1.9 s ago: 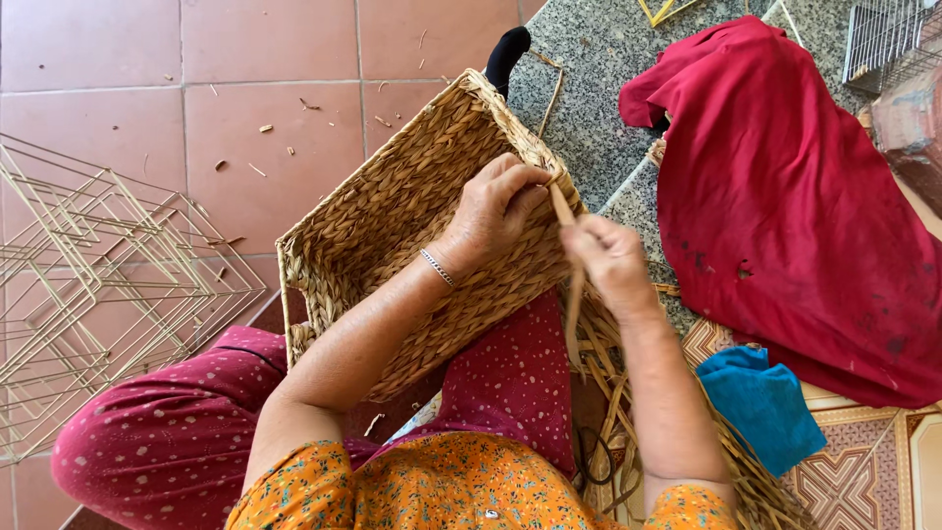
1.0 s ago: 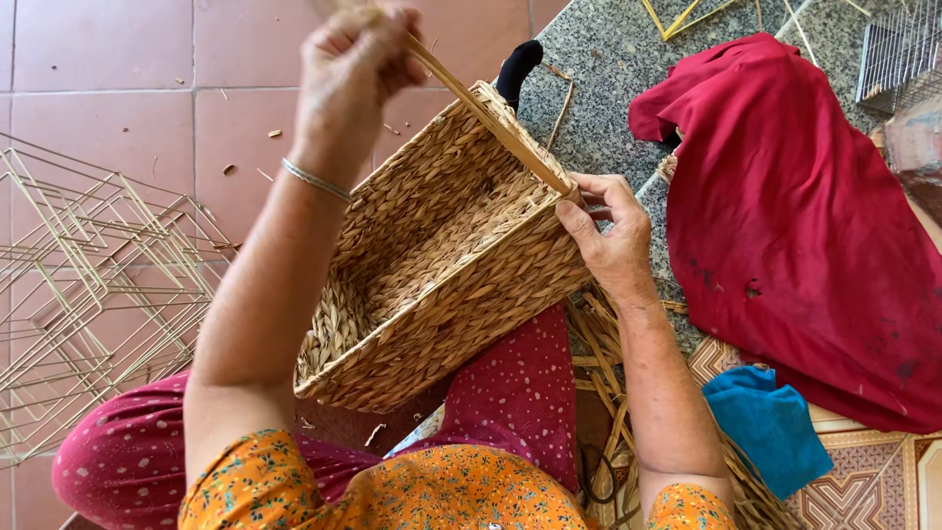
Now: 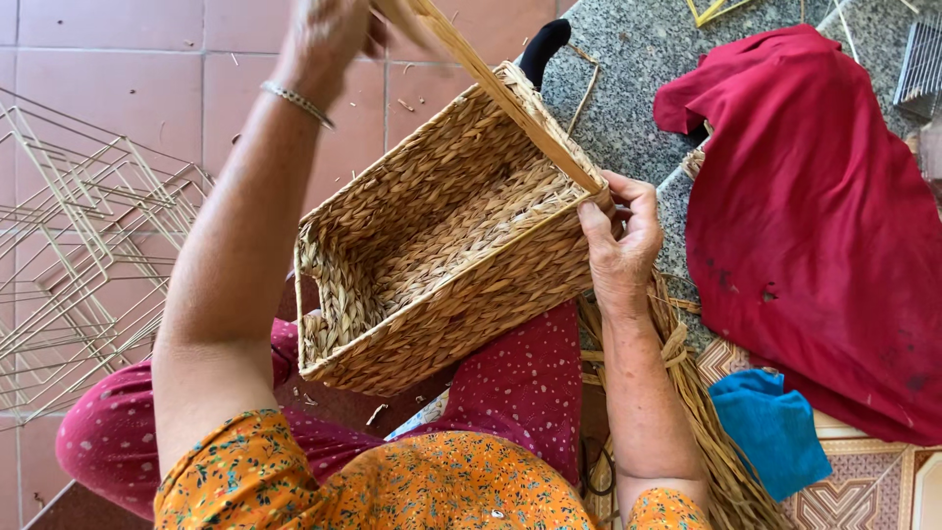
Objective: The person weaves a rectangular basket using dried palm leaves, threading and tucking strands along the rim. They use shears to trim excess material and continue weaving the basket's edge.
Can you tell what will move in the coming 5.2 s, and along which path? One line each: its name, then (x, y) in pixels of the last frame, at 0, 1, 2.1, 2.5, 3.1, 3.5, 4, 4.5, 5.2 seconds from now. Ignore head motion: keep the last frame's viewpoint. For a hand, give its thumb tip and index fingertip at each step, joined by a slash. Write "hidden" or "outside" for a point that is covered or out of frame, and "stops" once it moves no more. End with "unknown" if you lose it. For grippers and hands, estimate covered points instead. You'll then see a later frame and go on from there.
flat dried palm leaf strip: hidden (513, 100) (534, 93) (606, 269) (587, 254) (584, 232) (490, 234) (465, 123) (451, 117)
right hand: (584, 203)/(603, 180) (580, 203)/(601, 180) (573, 213)/(590, 211) (661, 371)/(664, 371) (591, 269)/(602, 251) (568, 247)/(581, 267) (591, 198)/(594, 188) (578, 199)/(598, 165) (584, 207)/(604, 176)

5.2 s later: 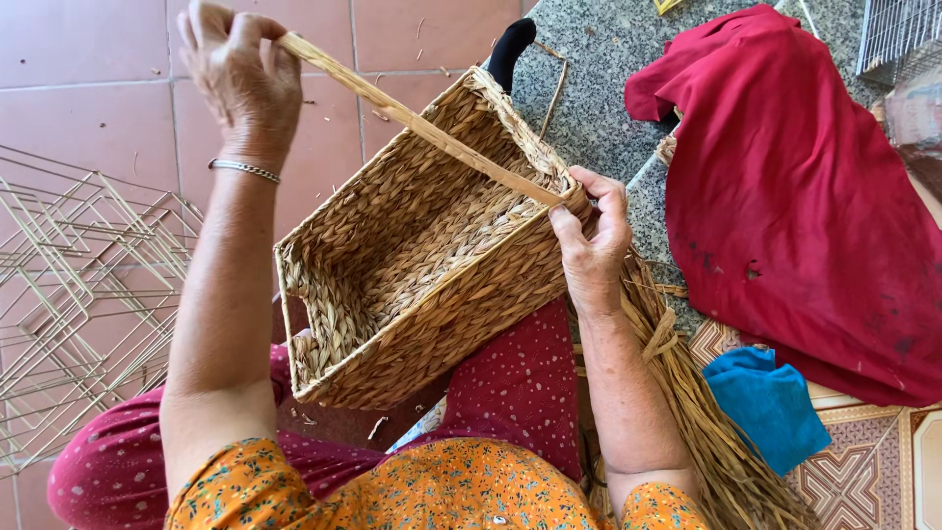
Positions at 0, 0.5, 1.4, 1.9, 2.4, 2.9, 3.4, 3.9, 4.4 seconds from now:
flat dried palm leaf strip: (419, 127) (443, 132) (459, 121) (452, 119) (518, 127) (564, 307) (554, 300) (546, 279) (436, 247)
left hand: (303, 38)/(306, 33) (522, 152)/(523, 152) (539, 193)/(532, 172) (545, 192)/(547, 172) (546, 195)/(554, 174) (538, 201)/(550, 189) (538, 203)/(543, 186) (533, 223)/(530, 200) (501, 148)/(507, 170)
right hand: (558, 207)/(575, 175) (550, 204)/(570, 170) (545, 207)/(567, 172) (543, 210)/(562, 202) (574, 265)/(582, 271) (599, 434)/(602, 433) (557, 272)/(553, 263) (534, 287)/(545, 300) (546, 200)/(569, 155)

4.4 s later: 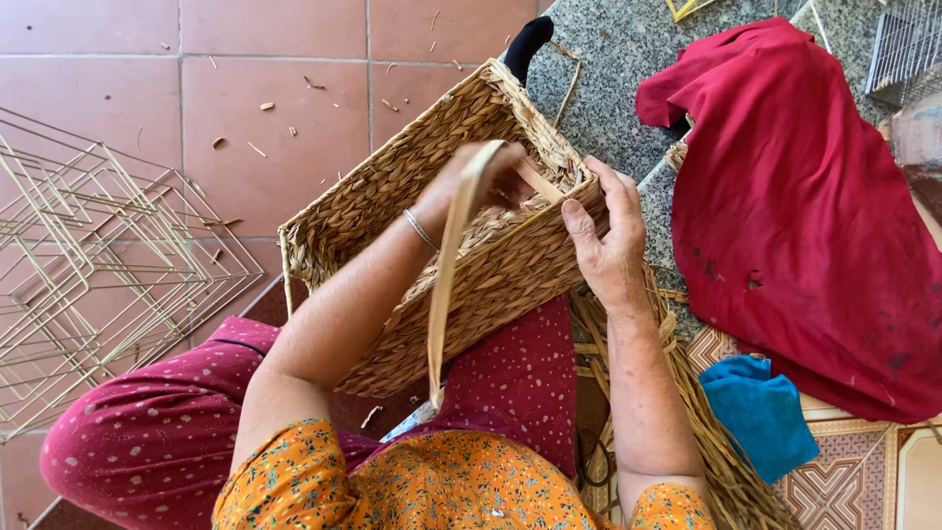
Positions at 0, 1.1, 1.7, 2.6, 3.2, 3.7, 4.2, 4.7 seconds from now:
rectangular woven basket: (439, 233) (450, 228) (447, 226) (451, 224) (451, 230) (457, 228) stops
flat dried palm leaf strip: (449, 243) (450, 122) (480, 139) (482, 135) (529, 169) (562, 306) (562, 305) (546, 254)
left hand: (520, 147)/(523, 170) (367, 65)/(373, 74) (546, 207)/(535, 188) (544, 210)/(554, 188) (558, 205)/(555, 197) (547, 211)/(557, 197) (547, 213)/(551, 197) (544, 217)/(554, 189)
right hand: (565, 201)/(589, 158) (559, 220)/(595, 166) (551, 216)/(599, 166) (557, 222)/(614, 170) (557, 261)/(569, 268) (600, 411)/(602, 416) (570, 291)/(563, 272) (535, 277)/(545, 293)

